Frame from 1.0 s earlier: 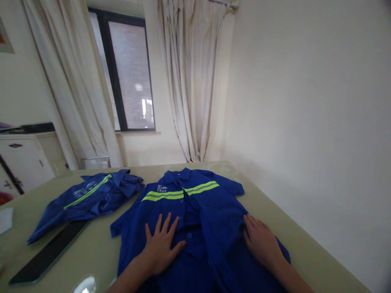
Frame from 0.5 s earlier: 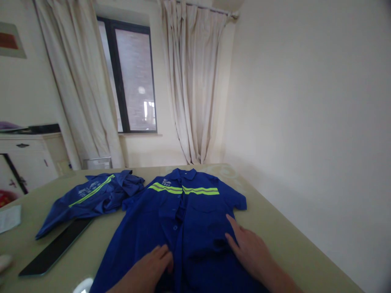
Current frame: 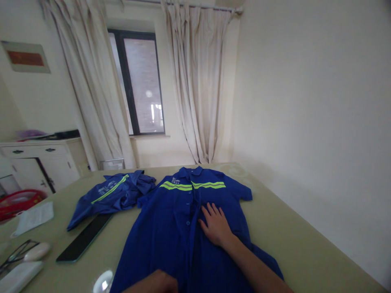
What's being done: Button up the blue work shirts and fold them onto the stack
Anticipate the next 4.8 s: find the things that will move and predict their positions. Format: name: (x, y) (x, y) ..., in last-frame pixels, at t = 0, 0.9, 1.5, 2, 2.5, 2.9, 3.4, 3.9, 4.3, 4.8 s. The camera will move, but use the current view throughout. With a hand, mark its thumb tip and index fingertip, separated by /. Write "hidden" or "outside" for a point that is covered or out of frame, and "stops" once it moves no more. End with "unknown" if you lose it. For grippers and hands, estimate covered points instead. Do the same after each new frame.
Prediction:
blue work shirt with reflective stripes: (191, 224) (190, 200) stops
left hand: (178, 284)/(177, 287) (181, 205)/(184, 202) (192, 236)/(192, 219) (184, 236)/(182, 241) (187, 240)/(182, 248) (197, 246)/(201, 242) (190, 223)/(192, 228) (189, 227)/(190, 227) (190, 229)/(190, 229) (192, 228)/(190, 230)
right hand: (200, 219)/(201, 206) (187, 216)/(191, 203) (190, 224)/(191, 217) (200, 215)/(197, 216) (200, 214)/(200, 215) (206, 203)/(206, 208) (198, 214)/(197, 217) (195, 226)/(191, 224) (198, 230)/(191, 229) (198, 229)/(192, 227)

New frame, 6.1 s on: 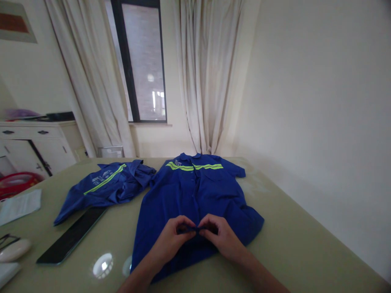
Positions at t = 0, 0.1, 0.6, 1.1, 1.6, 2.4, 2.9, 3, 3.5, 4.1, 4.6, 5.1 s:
blue work shirt with reflective stripes: (195, 197) (195, 197) (195, 197) (195, 199) (196, 198) (197, 202) stops
left hand: (195, 232)/(195, 227) (195, 232)/(194, 230) (197, 238)/(195, 230) (197, 237)/(201, 233) (200, 233)/(197, 224) (197, 250)/(208, 237) (191, 233)/(195, 228) (191, 235)/(196, 232) (193, 224)/(196, 226) (191, 225)/(198, 220) (197, 215)/(193, 226) (197, 222)/(198, 218)
right hand: (199, 230)/(199, 230) (200, 230)/(200, 228) (200, 230)/(199, 233) (201, 227)/(204, 233) (203, 230)/(202, 229) (206, 228)/(209, 229) (205, 231)/(201, 222) (206, 231)/(201, 226) (211, 229)/(206, 221) (207, 223)/(200, 218) (206, 229)/(199, 225) (201, 233)/(200, 222)

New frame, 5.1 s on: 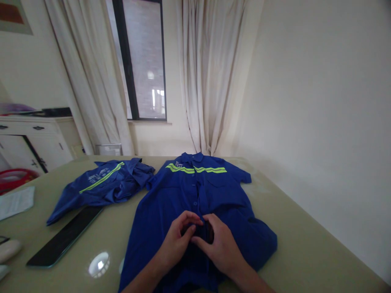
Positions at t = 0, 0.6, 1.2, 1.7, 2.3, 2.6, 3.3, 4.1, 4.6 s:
blue work shirt with reflective stripes: (197, 206) (197, 206) (196, 205) (196, 206) (197, 207) (197, 207) (198, 208) (200, 216) (204, 245)
left hand: (196, 223)/(198, 219) (195, 230)/(199, 231) (194, 226)/(197, 227) (192, 225)/(196, 227) (192, 223)/(197, 223) (194, 222)/(199, 222) (195, 225)/(201, 223) unknown
right hand: (200, 234)/(200, 223) (207, 224)/(202, 220) (204, 225)/(200, 226) (203, 229)/(197, 230) (200, 221)/(197, 228) (201, 224)/(199, 226) (201, 220)/(202, 224) (274, 270)/(265, 248) (274, 273)/(280, 286)

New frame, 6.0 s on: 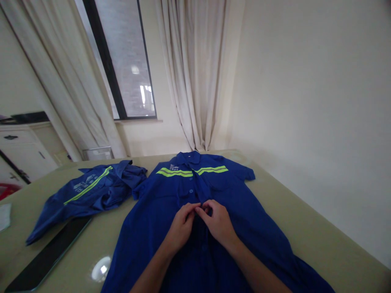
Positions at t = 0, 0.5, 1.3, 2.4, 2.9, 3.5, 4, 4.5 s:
blue work shirt with reflective stripes: (197, 218) (196, 218) (196, 218) (196, 220) (197, 222) (198, 228) (202, 233) (198, 232)
left hand: (195, 210)/(202, 206) (192, 214)/(196, 216) (193, 212)/(198, 214) (195, 209)/(197, 212) (193, 213)/(200, 210) (195, 226)/(195, 208) (193, 207)/(194, 208) (193, 210)/(193, 209)
right hand: (198, 208)/(200, 211) (202, 216)/(200, 216) (199, 213)/(199, 214) (198, 212)/(198, 211) (198, 211)/(200, 213) (196, 203)/(199, 197) (207, 197)/(206, 199) (199, 208)/(197, 208)

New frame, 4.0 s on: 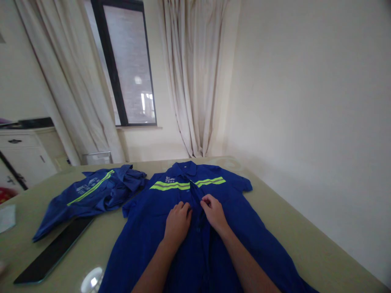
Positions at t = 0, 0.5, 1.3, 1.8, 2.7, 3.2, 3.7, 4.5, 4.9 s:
blue work shirt with reflective stripes: (197, 234) (193, 233) (192, 235) (192, 237) (191, 237) (192, 237) (194, 246) (197, 244) (194, 246)
left hand: (189, 210)/(190, 210) (189, 213)/(190, 211) (187, 211)/(191, 211) (186, 209)/(192, 209) (188, 204)/(188, 204) (188, 207)/(191, 208) (189, 233)/(191, 216) (192, 215)/(191, 214) (191, 211)/(193, 211)
right hand: (202, 200)/(201, 202) (194, 211)/(193, 210) (194, 211)/(191, 210) (192, 207)/(191, 208) (191, 208)/(190, 208) (195, 205)/(192, 207) (189, 206)/(190, 200) (198, 202)/(198, 210) (196, 212)/(194, 209)

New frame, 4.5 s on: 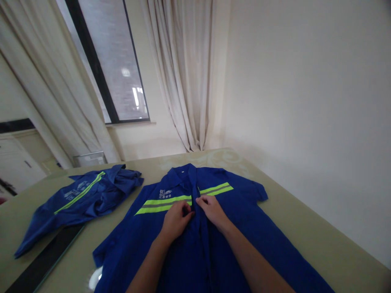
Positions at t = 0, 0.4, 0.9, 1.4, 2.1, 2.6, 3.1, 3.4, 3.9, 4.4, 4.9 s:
blue work shirt with reflective stripes: (197, 241) (194, 244) (194, 244) (196, 244) (197, 255) (196, 253) (195, 258) stops
left hand: (190, 211)/(189, 211) (189, 208)/(191, 208) (189, 205)/(189, 204) (190, 208)/(194, 206) (184, 229)/(189, 214) (184, 203)/(186, 205) (184, 200)/(184, 200) (184, 201)/(185, 201) (184, 200)/(187, 200) (184, 198)/(185, 201) (182, 201)/(184, 203)
right hand: (197, 198)/(197, 206) (195, 208)/(193, 206) (194, 209)/(191, 207) (194, 206)/(194, 207) (184, 204)/(188, 202) (190, 198)/(188, 199) (188, 200)/(186, 200) (190, 199)/(187, 199) (189, 198)/(185, 199) (189, 200)/(187, 200) (191, 197)/(187, 198)

